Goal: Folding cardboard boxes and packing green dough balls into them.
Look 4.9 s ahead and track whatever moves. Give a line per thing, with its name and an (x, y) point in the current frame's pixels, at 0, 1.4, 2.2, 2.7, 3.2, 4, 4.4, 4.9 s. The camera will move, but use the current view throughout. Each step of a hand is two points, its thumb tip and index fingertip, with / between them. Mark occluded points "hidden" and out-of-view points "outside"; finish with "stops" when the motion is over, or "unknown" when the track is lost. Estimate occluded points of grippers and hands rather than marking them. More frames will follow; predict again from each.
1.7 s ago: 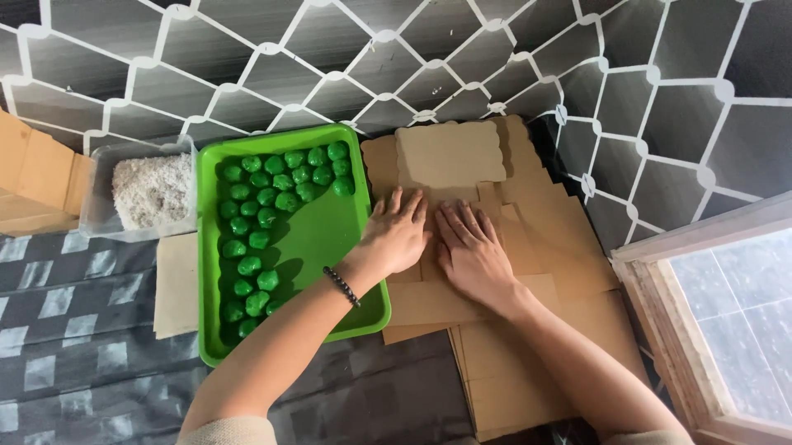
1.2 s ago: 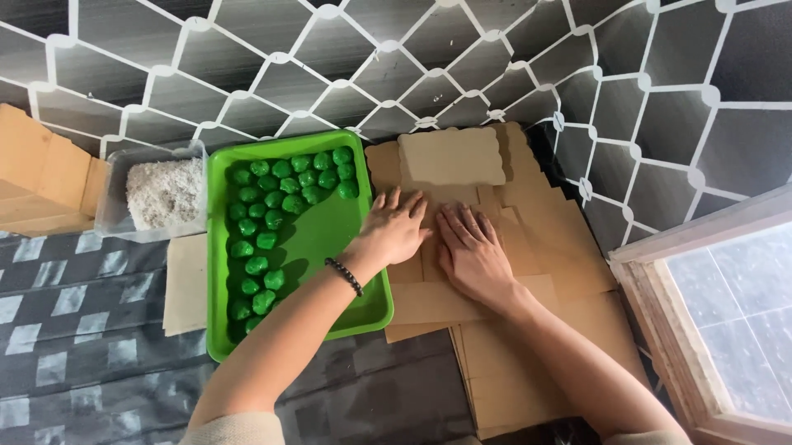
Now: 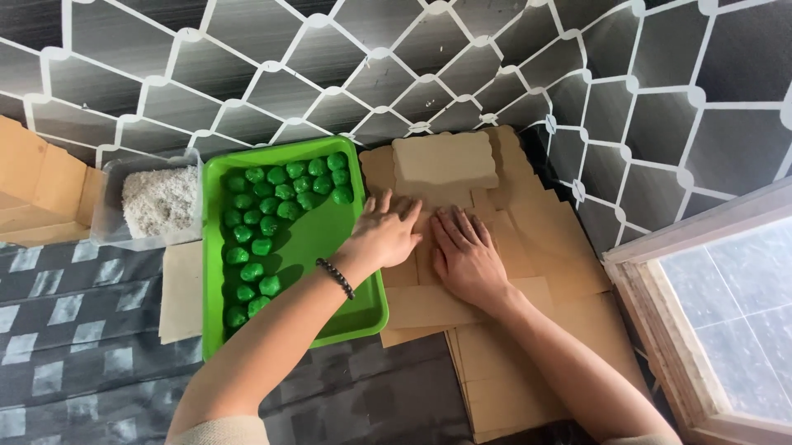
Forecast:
brown die-cut cardboard box blank: (448, 227) (460, 229) (468, 206) (467, 211) (469, 214) (468, 219) (474, 214) (517, 189)
left hand: (420, 235)/(417, 204) (390, 153)/(377, 138) (385, 145)/(378, 93) (387, 127)/(408, 105) (386, 128)/(372, 167) (421, 120)/(377, 161) (422, 175)/(435, 163) (399, 137)/(455, 136)
right hand: (436, 251)/(433, 219) (518, 156)/(522, 155) (583, 100)/(543, 100) (551, 127)/(526, 106) (534, 105)/(585, 143) (536, 112)/(545, 151) (542, 102)/(541, 135) (576, 128)/(567, 108)

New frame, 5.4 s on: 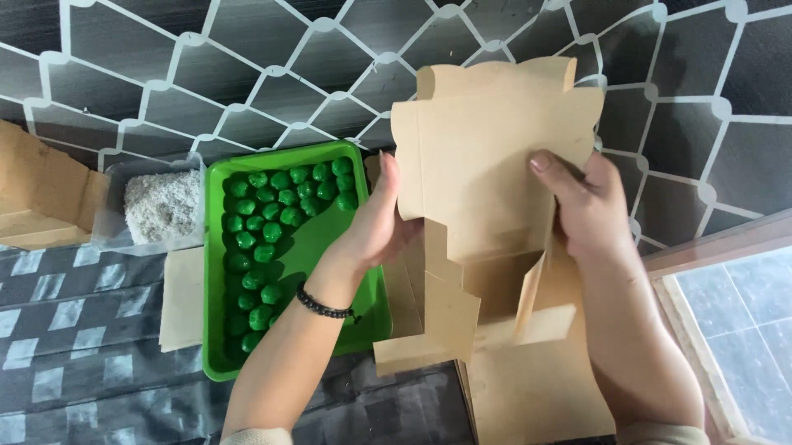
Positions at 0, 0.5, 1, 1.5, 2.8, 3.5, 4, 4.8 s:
brown die-cut cardboard box blank: (489, 216) (445, 228) (442, 235) (445, 238) (442, 252) (428, 212) (434, 202) (436, 165)
left hand: (390, 145)/(435, 144) (397, 159)/(396, 202) (400, 178)/(405, 208) (401, 187)/(396, 218) (385, 155)/(373, 208) (371, 153)/(366, 204) (379, 157)/(385, 224) (412, 217)/(393, 246)
right hand: (526, 150)/(530, 145) (554, 131)/(509, 145) (528, 178)/(488, 164) (498, 175)/(497, 214) (510, 145)/(496, 175) (483, 166)/(483, 204) (493, 164)/(490, 201) (482, 183)/(491, 203)

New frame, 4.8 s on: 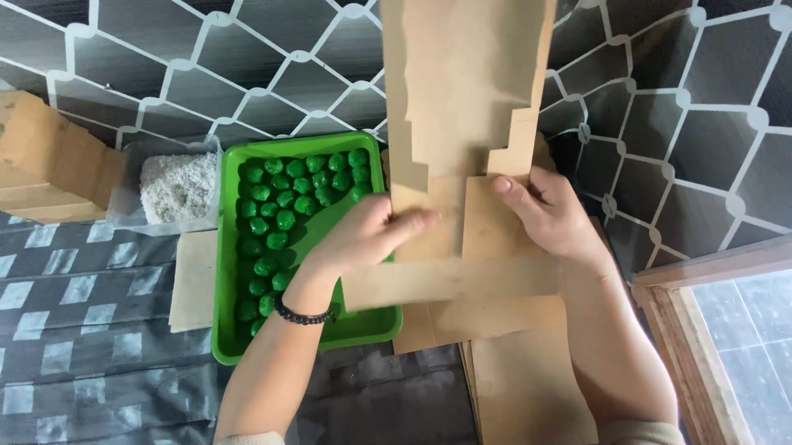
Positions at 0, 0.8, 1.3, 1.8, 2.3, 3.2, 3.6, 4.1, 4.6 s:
brown die-cut cardboard box blank: (460, 161) (421, 137) (530, 231) (467, 214) (460, 218) (452, 213) (453, 218) (456, 221) (449, 227)
left hand: (435, 212)/(413, 240) (466, 291)/(485, 274) (420, 193)/(435, 141) (363, 169)/(431, 130) (389, 142)/(408, 146) (383, 162)/(378, 103) (395, 159)/(387, 110) (410, 169)/(406, 115) (399, 165)/(410, 111)
right hand: (504, 182)/(512, 203) (540, 165)/(546, 133) (701, 182)/(686, 127) (556, 123)/(577, 59) (551, 123)/(582, 75) (569, 137)/(544, 114) (586, 146)/(518, 101) (565, 179)/(492, 138) (482, 155)/(492, 189)

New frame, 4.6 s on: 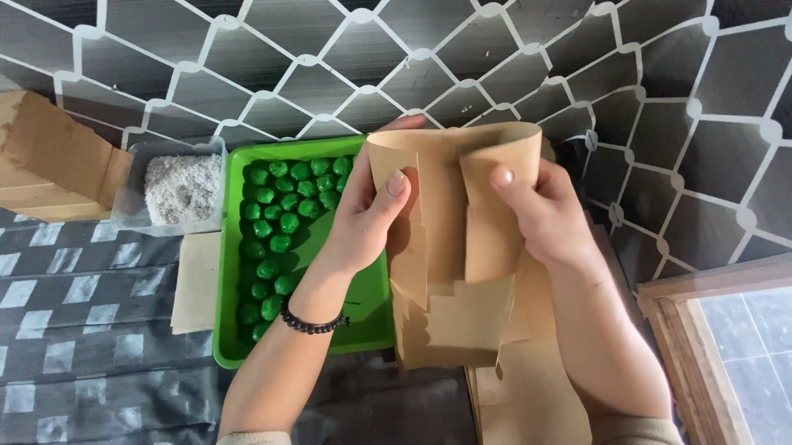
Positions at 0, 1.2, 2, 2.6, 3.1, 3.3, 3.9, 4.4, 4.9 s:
brown die-cut cardboard box blank: (454, 235) (465, 228) (452, 235) (456, 248) (451, 249) (449, 252) (452, 253) (454, 252) (467, 245)
left hand: (406, 173)/(418, 117) (410, 181)/(426, 179) (400, 178)/(428, 183) (404, 161)/(387, 215) (396, 159)/(383, 217) (391, 158)/(383, 216) (396, 153)/(389, 207) (396, 157)/(389, 206) (419, 162)/(403, 213)
right hand: (489, 163)/(499, 196) (525, 137)/(533, 192) (457, 178)/(505, 148) (504, 157)/(503, 168) (492, 162)/(497, 165) (492, 167)/(495, 168) (512, 162)/(510, 189) (525, 156)/(520, 199) (564, 139)/(545, 192)

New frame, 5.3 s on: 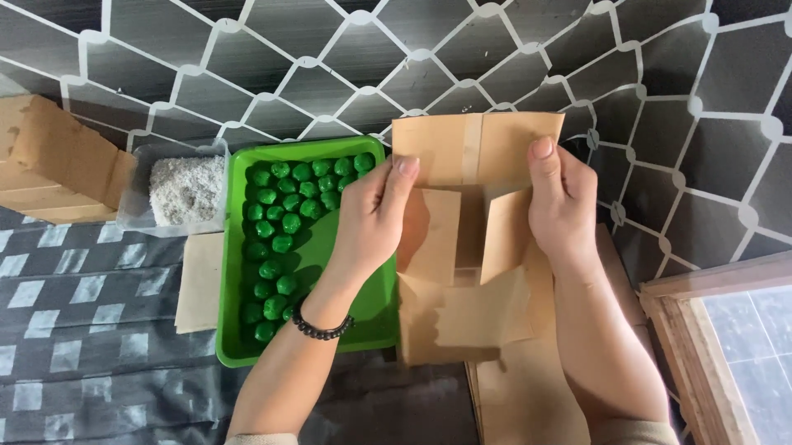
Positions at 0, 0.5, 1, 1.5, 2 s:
brown die-cut cardboard box blank: (468, 232) (461, 237) (455, 230) (443, 234) (440, 243)
left hand: (414, 161)/(402, 211) (462, 203)/(378, 107) (387, 175)/(392, 152) (365, 176)/(367, 159) (360, 181)/(364, 169)
right hand: (545, 137)/(537, 195) (523, 154)/(529, 180) (515, 167)/(581, 89) (548, 167)/(538, 152) (529, 195)/(524, 195)

